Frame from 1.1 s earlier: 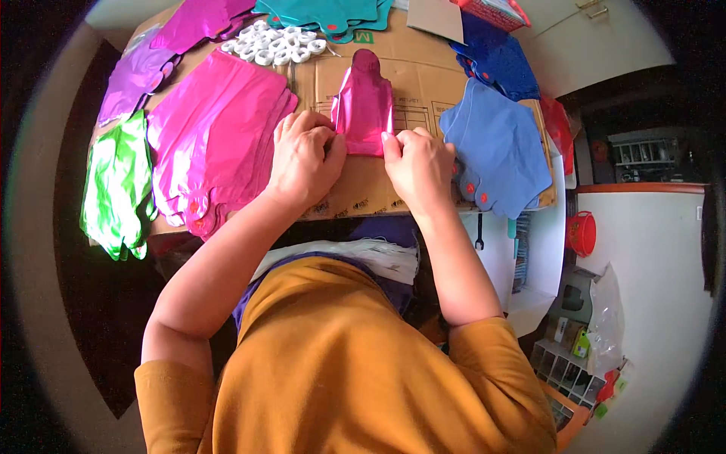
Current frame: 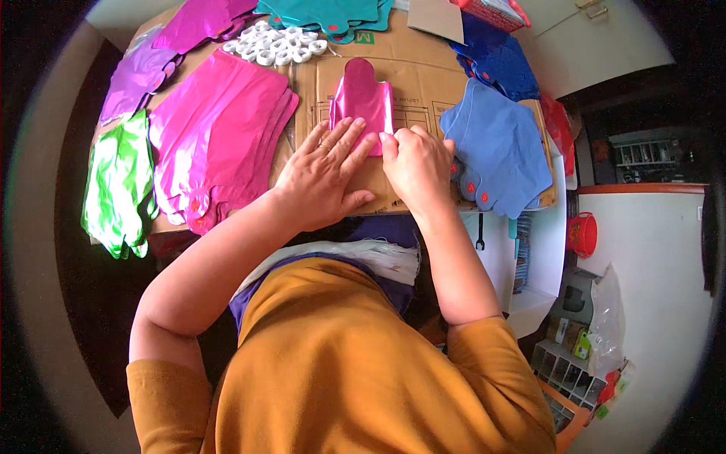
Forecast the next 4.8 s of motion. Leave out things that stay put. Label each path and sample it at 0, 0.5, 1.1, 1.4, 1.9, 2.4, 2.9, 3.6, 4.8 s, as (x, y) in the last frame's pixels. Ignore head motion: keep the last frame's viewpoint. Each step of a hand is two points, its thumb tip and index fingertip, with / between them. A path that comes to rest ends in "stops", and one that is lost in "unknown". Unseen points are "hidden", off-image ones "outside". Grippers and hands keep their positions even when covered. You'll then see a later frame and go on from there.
folded pink foil balloon bundle: (363, 111) (359, 109) (359, 113) (362, 112) (358, 111) (355, 140) (357, 193) (356, 192) (355, 183)
right hand: (386, 137)/(396, 148) (387, 134)/(385, 94) (380, 137)/(373, 89) (382, 125)/(377, 79) (370, 136)/(368, 85) (374, 204)/(368, 149) (393, 222)/(372, 205) (388, 198)/(382, 182) (396, 188)/(388, 185)

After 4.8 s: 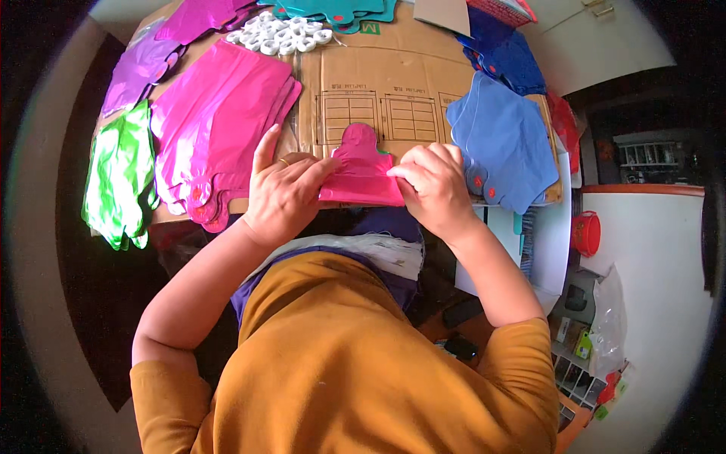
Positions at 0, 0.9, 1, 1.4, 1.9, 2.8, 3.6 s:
folded pink foil balloon bundle: (360, 174) (362, 164) (362, 161) (363, 148) (362, 148) (349, 140) (347, 149)
left hand: (324, 179)/(336, 163) (324, 176)/(331, 152) (325, 175)/(327, 139) (329, 168)/(315, 119) (326, 166)/(328, 122) (377, 219)/(374, 154) (326, 170)/(300, 137)
right hand: (401, 179)/(393, 175) (388, 184)/(395, 179) (384, 184)/(397, 179) (383, 174)/(399, 178) (382, 168)/(398, 175) (382, 170)/(370, 128) (378, 172)/(368, 128)

